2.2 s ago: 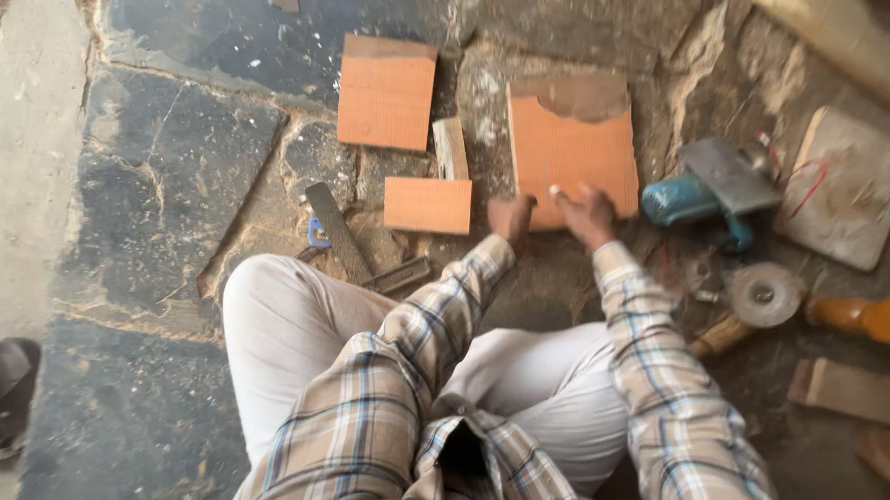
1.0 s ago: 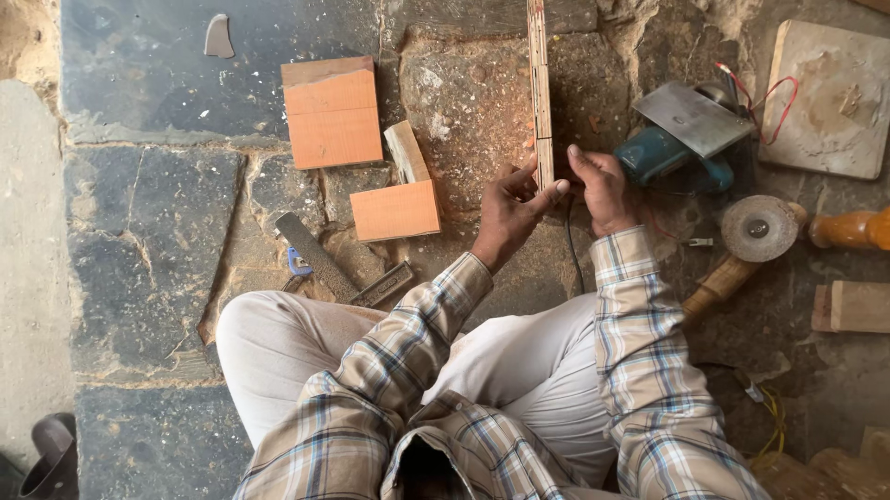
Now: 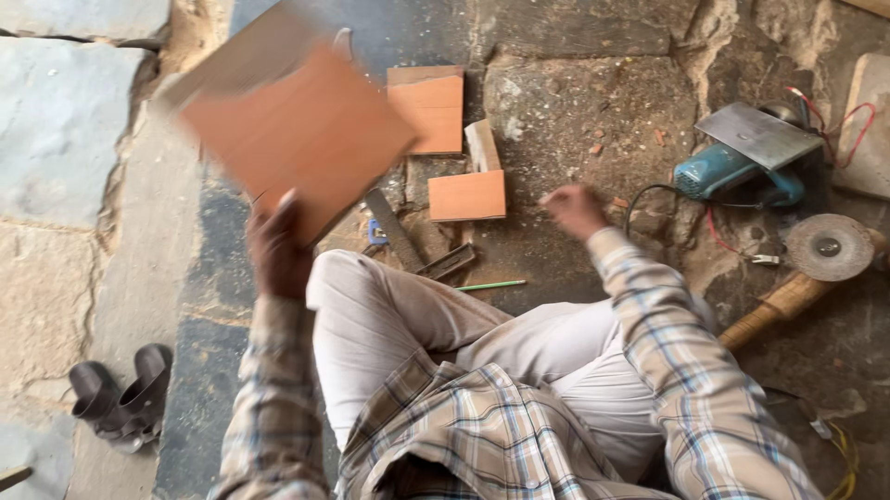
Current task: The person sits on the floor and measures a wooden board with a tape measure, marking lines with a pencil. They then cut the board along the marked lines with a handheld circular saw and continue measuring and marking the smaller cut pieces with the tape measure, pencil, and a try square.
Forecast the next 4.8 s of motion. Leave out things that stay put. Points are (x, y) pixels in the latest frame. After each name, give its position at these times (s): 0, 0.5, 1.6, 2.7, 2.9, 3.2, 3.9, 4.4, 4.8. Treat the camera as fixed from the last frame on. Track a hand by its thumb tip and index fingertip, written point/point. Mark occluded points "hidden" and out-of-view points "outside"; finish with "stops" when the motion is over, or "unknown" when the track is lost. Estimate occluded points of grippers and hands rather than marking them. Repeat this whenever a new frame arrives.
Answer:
large orange board with brown patch: (295, 122) (214, 300) stops
small rectangular orange board: (467, 196) (474, 192) (474, 196) (474, 196) (474, 196) (474, 196) (474, 196) (474, 196) (498, 169)
weathered wood block: (483, 146) (483, 146) (483, 146) (504, 148) (500, 149) (544, 135) (552, 137) stops
metal try square: (409, 250) (409, 250) (419, 256) (322, 163) stops
blue tape measure: (377, 231) (377, 231) (377, 231) (377, 231) (377, 231) (385, 230) (441, 249) (484, 274) (461, 224)
green pencil: (492, 285) (492, 285) (479, 273) (513, 187) (520, 171) (557, 161) (509, 236) (516, 251) (556, 208)
left hand: (289, 207)/(289, 205) (245, 330)/(246, 329) (410, 224)/(386, 189) (320, 165)/(268, 132) (370, 248)/(353, 210) (376, 247)/(378, 224) (453, 259)/(456, 239) (497, 288)/(493, 279) (469, 231)/(465, 241)
right hand: (546, 199)/(552, 199) (509, 202)/(516, 202) (493, 279)/(494, 276) (510, 221)/(523, 185) (526, 185)/(538, 159) (557, 188)/(571, 153) (495, 257)/(500, 227) (493, 271)/(506, 282) (531, 222)/(549, 223)

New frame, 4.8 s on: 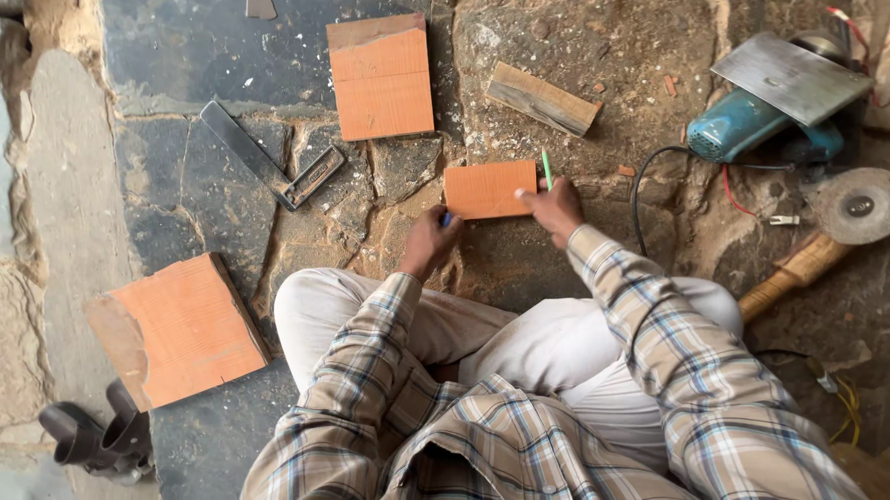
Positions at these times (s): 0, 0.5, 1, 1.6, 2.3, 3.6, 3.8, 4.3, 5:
small rectangular orange board: (491, 190) (494, 211) (491, 207) (493, 204) (499, 189) (552, 218) (535, 181) (534, 229) (496, 195)
blue tape measure: (445, 219) (434, 192) (430, 191) (422, 194) (418, 195) (456, 166) (460, 165) (447, 166) (471, 204)
green pencil: (548, 172) (499, 236) (455, 246) (428, 256) (480, 212) (602, 195) (567, 135) (608, 215) (555, 186)
left hand: (453, 212)/(449, 222) (448, 188)/(453, 188) (444, 193)/(448, 189) (434, 194)/(441, 190) (438, 196)/(437, 199) (476, 176)/(468, 157) (478, 177)/(471, 159) (466, 162)/(464, 160) (462, 197)/(452, 213)
right hand: (522, 193)/(541, 191) (466, 233)/(460, 244) (443, 246)/(455, 248) (424, 261)/(438, 256) (470, 215)/(486, 243) (566, 225)/(604, 202) (553, 191)/(586, 163) (573, 244)/(582, 226) (536, 212)/(547, 200)

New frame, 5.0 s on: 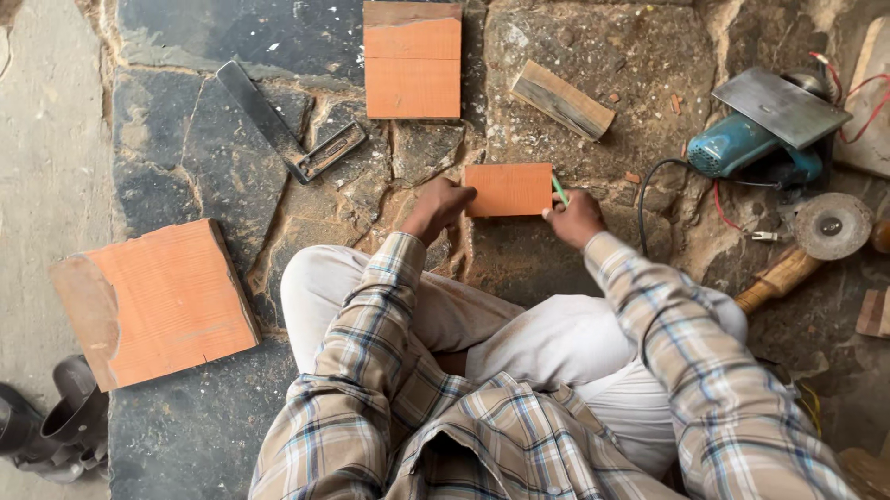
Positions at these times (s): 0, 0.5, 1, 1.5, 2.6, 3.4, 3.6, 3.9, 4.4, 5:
small rectangular orange board: (508, 190) (506, 184) (498, 190) (498, 179) (522, 192) (531, 222) (535, 224) (534, 214) (534, 201) (516, 177)
blue tape measure: (486, 196) (498, 223) (442, 203) (442, 195) (448, 210) (426, 162) (428, 161) (438, 173) (480, 213) (475, 201)
green pencil: (559, 190) (552, 218) (551, 176) (544, 170) (594, 172) (576, 171) (582, 170) (585, 166) (589, 158) (568, 182)
left hand: (470, 192)/(457, 207) (512, 230)/(491, 215) (450, 201)/(449, 203) (449, 194)/(449, 198) (468, 193)/(469, 201) (425, 141)/(426, 145) (428, 141)/(428, 146) (440, 150)/(442, 155) (495, 191)/(496, 197) (485, 178)/(485, 182)
right hand: (539, 214)/(549, 204) (526, 224)/(525, 224) (531, 200)/(549, 206) (534, 174)/(539, 188) (564, 159)/(571, 166) (566, 203)/(557, 197) (563, 198)/(557, 196) (559, 192)/(556, 193) (562, 166)/(553, 156) (534, 184)/(542, 188)

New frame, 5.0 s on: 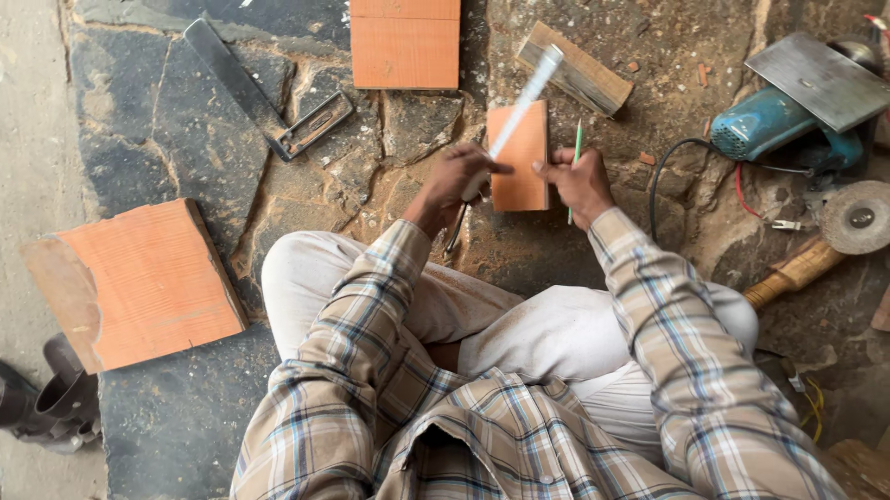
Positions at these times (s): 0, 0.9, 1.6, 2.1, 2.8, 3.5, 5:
small rectangular orange board: (519, 156) (600, 121) (527, 167) stops
blue tape measure: (474, 181) (448, 151) (423, 137) (471, 176) (455, 163) stops
green pencil: (576, 161) (626, 123) (505, 198) (588, 162) (607, 163) (602, 143) (560, 193)
left hand: (486, 155)/(485, 160) (450, 129)/(448, 136) (424, 131)/(431, 136) (478, 171)/(470, 176) (464, 163)/(466, 161) (459, 165)/(466, 169) (458, 167)/(463, 170)
right hand: (538, 163)/(547, 167) (598, 134)/(573, 131) (528, 190)/(528, 194) (575, 182)/(585, 190) (607, 135)/(576, 164) (584, 162)/(589, 124) (537, 186)/(522, 189)

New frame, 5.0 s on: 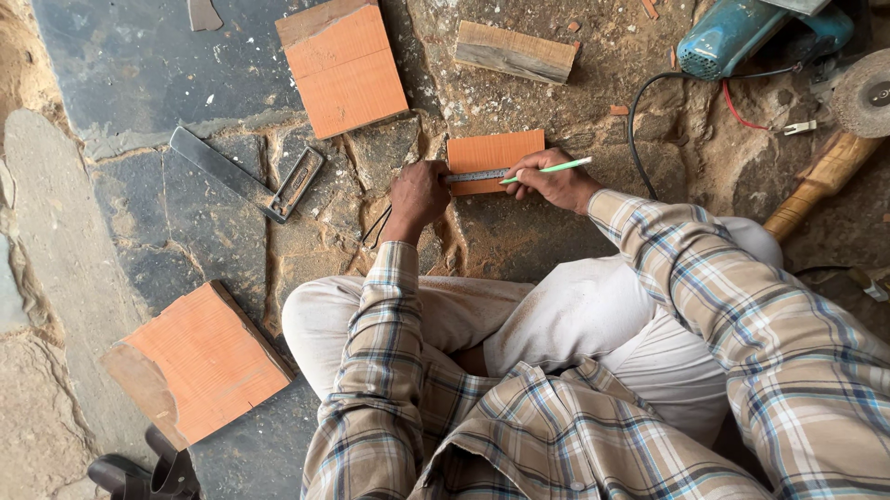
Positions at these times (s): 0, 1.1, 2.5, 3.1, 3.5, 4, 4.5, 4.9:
blue tape measure: (439, 181) (454, 177) (454, 177) (456, 177) (457, 177) (456, 175) (450, 167) (434, 159)
green pencil: (547, 171) (573, 158) (560, 165) (533, 175) (534, 172) (578, 135) (574, 159) (556, 169)
left hand: (442, 177)/(449, 178) (452, 173)/(454, 175) (453, 172)/(456, 176) (455, 173)/(458, 175) (456, 175)/(458, 177) (457, 173)/(459, 174) (452, 161)/(453, 166) (440, 154)/(439, 151)
right hand: (522, 172)/(510, 178) (547, 159)/(537, 167) (535, 163)/(531, 174) (507, 170)/(500, 177) (507, 168)/(500, 176) (551, 117)/(541, 122) (542, 144)/(543, 141) (538, 149)/(540, 144)

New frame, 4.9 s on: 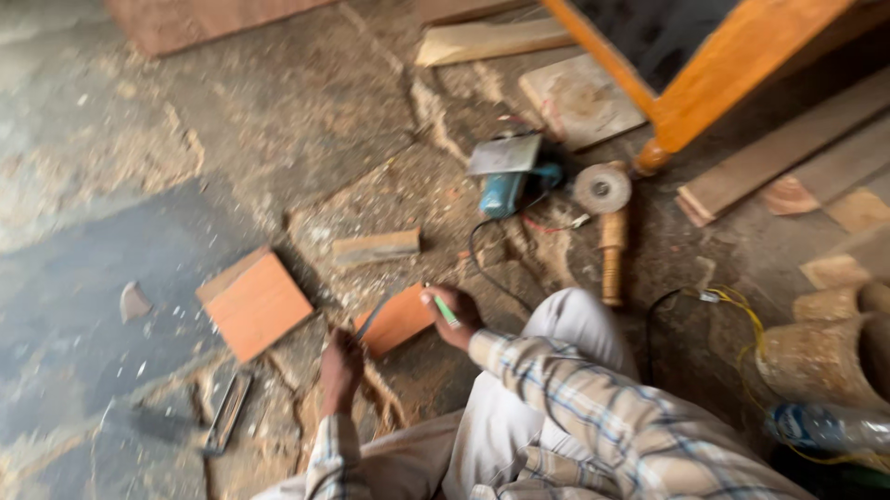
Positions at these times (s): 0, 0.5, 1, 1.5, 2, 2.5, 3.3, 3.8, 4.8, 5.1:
small rectangular orange board: (395, 321) (392, 319) (413, 329) (424, 332) (411, 340) (404, 346) stops
blue tape measure: (352, 343) (351, 360) (376, 377) (378, 390) (377, 390) (365, 397) (378, 384) stops
green pencil: (444, 310) (429, 319) (436, 314) (443, 310) (450, 306) (430, 339) (432, 334) (431, 334) (430, 316) (433, 308)
left hand: (355, 337)/(354, 335) (359, 347)/(367, 343) (397, 347)/(402, 346) (397, 372)/(397, 380) (391, 377)/(392, 382) (376, 390)/(379, 390) (384, 374)/(386, 377) stops
right hand: (422, 301)/(425, 297) (409, 322)/(418, 307) (413, 331)/(438, 302) (464, 325)/(465, 317) (439, 325)/(439, 313) (417, 343)/(412, 343) (414, 340)/(410, 340) (416, 343)/(411, 340) (399, 325)/(408, 331) (406, 313)/(412, 331)

